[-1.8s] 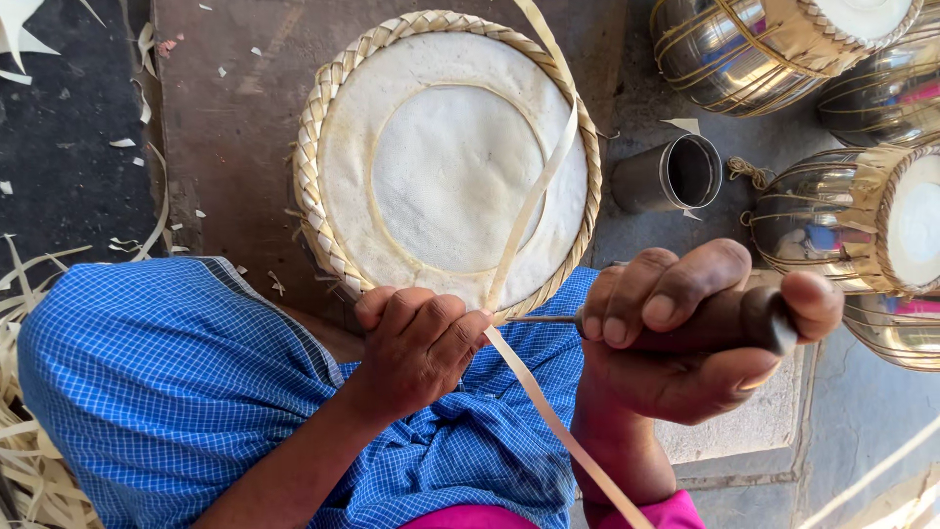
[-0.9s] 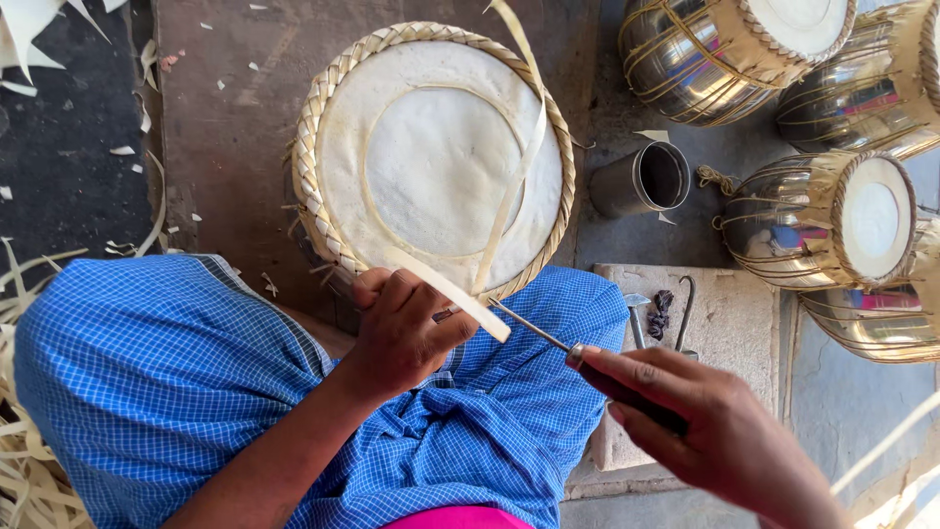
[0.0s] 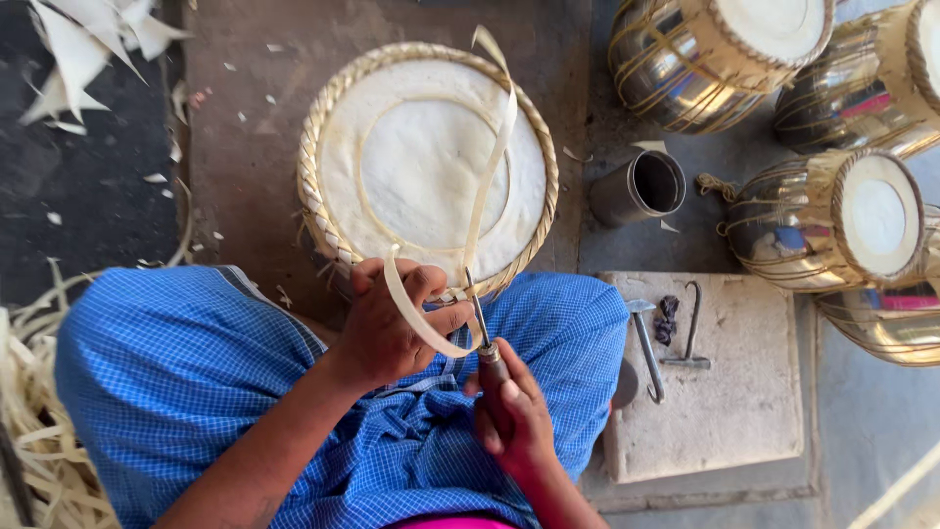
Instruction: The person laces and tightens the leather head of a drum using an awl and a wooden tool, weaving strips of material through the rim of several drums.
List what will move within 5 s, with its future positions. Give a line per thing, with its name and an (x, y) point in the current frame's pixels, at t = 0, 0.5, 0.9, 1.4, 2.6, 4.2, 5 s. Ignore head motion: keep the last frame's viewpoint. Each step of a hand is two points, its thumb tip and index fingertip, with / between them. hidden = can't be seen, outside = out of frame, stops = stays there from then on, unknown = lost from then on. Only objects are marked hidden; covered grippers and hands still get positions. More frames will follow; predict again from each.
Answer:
awl with wooden handle: (491, 367) (501, 368) (501, 368) (501, 368) (501, 368) (501, 368) (545, 363)
pale leather lacing strip: (426, 326) (488, 183) (530, 186) (552, 338) (491, 293) (460, 185) (449, 278)
left hand: (456, 325)/(470, 318) (429, 257)/(426, 234) (493, 246)/(476, 236) (469, 240)/(463, 236) (515, 345)/(514, 335) (452, 267)/(426, 273) (470, 287)/(450, 274)
right hand: (508, 386)/(500, 340) (528, 350)/(512, 319) (559, 298)/(519, 306) (574, 356)/(543, 362) (501, 373)/(495, 368) (579, 507)/(574, 495) (535, 424)/(531, 367)

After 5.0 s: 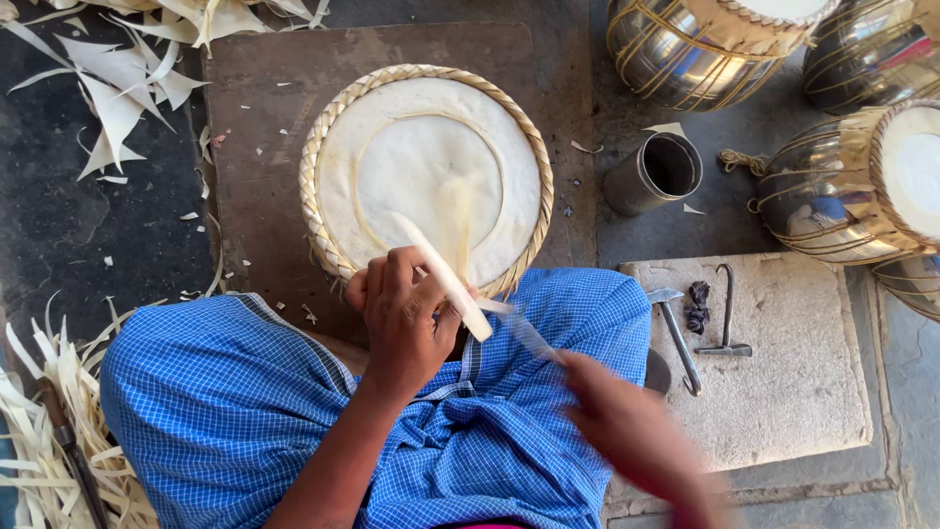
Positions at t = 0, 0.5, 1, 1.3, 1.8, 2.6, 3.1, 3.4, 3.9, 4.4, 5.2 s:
drum with braided rim: (426, 185) (424, 193) (424, 192) (424, 195) (423, 193) (428, 187) (413, 176) (413, 167) (406, 155) (403, 149) (432, 213)
awl with wooden handle: (558, 360) (566, 514) (566, 514) (566, 514) (566, 514) (566, 514) (571, 497) (573, 359) (507, 249) (483, 243) (493, 334)
pale leather lacing strip: (448, 282) (418, 344) (429, 349) (419, 362) (417, 377) (461, 320) (523, 276) (454, 68) (428, 72) (443, 70) (465, 239)
left hand: (474, 290)/(453, 278) (463, 306)/(449, 301) (449, 326)/(448, 282) (462, 327)/(446, 284) (451, 332)/(451, 295) (456, 310)/(446, 296) (465, 227)/(427, 209) (462, 142)/(425, 164) (441, 127)/(405, 147) (439, 123)/(409, 151) (493, 305)/(490, 270)
right hand: (554, 423)/(547, 365) (520, 331)/(508, 336) (608, 408)/(599, 384) (516, 350)/(515, 368) (490, 342)/(484, 371) (496, 323)/(477, 339) (580, 504)/(586, 489) (595, 398)/(583, 347) (522, 282)/(528, 230) (510, 265)/(489, 231) (540, 326)/(528, 274)

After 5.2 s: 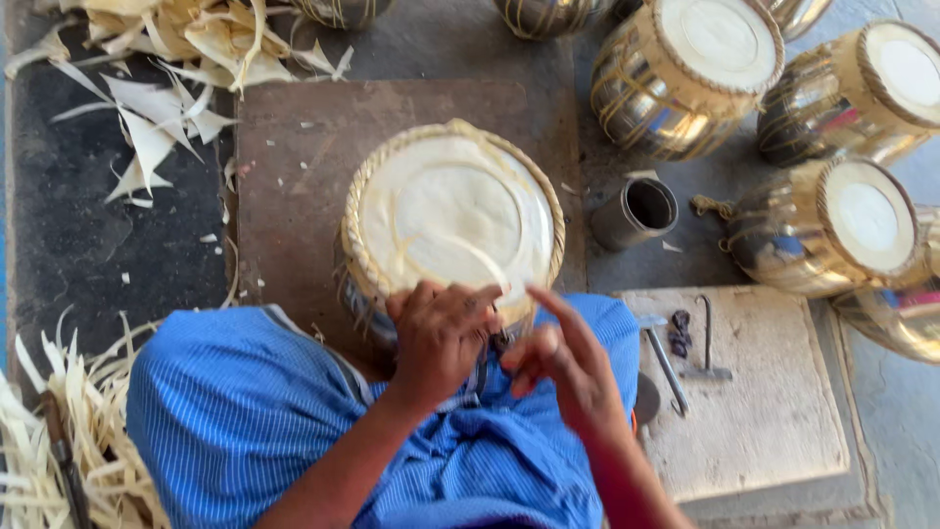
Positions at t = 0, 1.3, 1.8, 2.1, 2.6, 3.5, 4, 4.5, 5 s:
drum with braided rim: (451, 232) (443, 239) (443, 239) (443, 239) (443, 239) (443, 239) (451, 221) (428, 188) (457, 232)
awl with wooden handle: (501, 344) (501, 344) (501, 344) (494, 358) (492, 363) (495, 371) (496, 344) (509, 454) (532, 493)
pale leather lacing strip: (477, 257) (458, 364) (470, 333) (455, 274) (451, 285) (448, 298) (473, 249) (550, 104) (588, 313)
left hand: (501, 316)/(500, 284) (512, 411)/(508, 373) (492, 371)/(488, 357) (478, 316)/(465, 307) (488, 312)/(473, 302) (495, 326)/(481, 316) (505, 310)/(499, 262) (460, 195)/(464, 178) (486, 337)/(503, 330)
right hand: (545, 336)/(530, 293) (515, 408)/(513, 389) (506, 386)/(517, 373) (481, 390)/(504, 361) (477, 396)/(498, 370) (470, 398)/(494, 371) (478, 381)/(496, 340) (504, 461)/(495, 437) (498, 366)/(509, 367)

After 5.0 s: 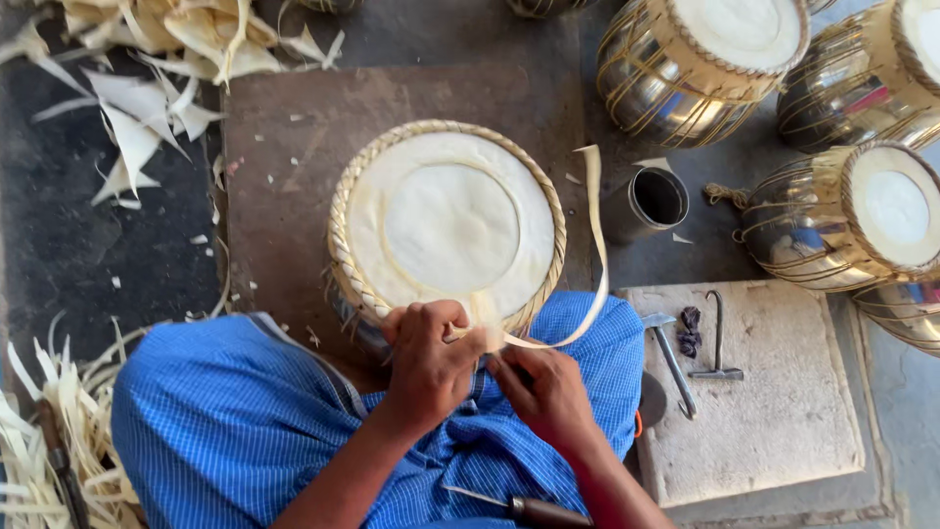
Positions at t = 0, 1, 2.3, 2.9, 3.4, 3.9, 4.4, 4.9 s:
drum with braided rim: (445, 235) (438, 234) (416, 172) (412, 170) (420, 175) (427, 226) (431, 245) (436, 244)
awl with wooden handle: (526, 510) (526, 510) (525, 281) (532, 266) (490, 271) (494, 367) stops
pale leather lacing strip: (587, 316) (558, 365) (472, 127) (474, 140) (409, 323) (465, 369) (528, 392) (468, 304)
left hand: (479, 344)/(496, 337) (474, 364)/(486, 339) (454, 199)/(433, 169) (478, 211)/(439, 176) (481, 221)/(452, 199) (477, 315)/(472, 319) (471, 335)/(470, 336) (478, 355)/(468, 339)
right hand: (495, 370)/(507, 370) (489, 385)/(494, 371) (535, 314)/(538, 271) (531, 301)/(536, 250) (492, 321)/(515, 266) (509, 359)/(524, 309) (590, 449)/(572, 436) (507, 343)/(500, 343)

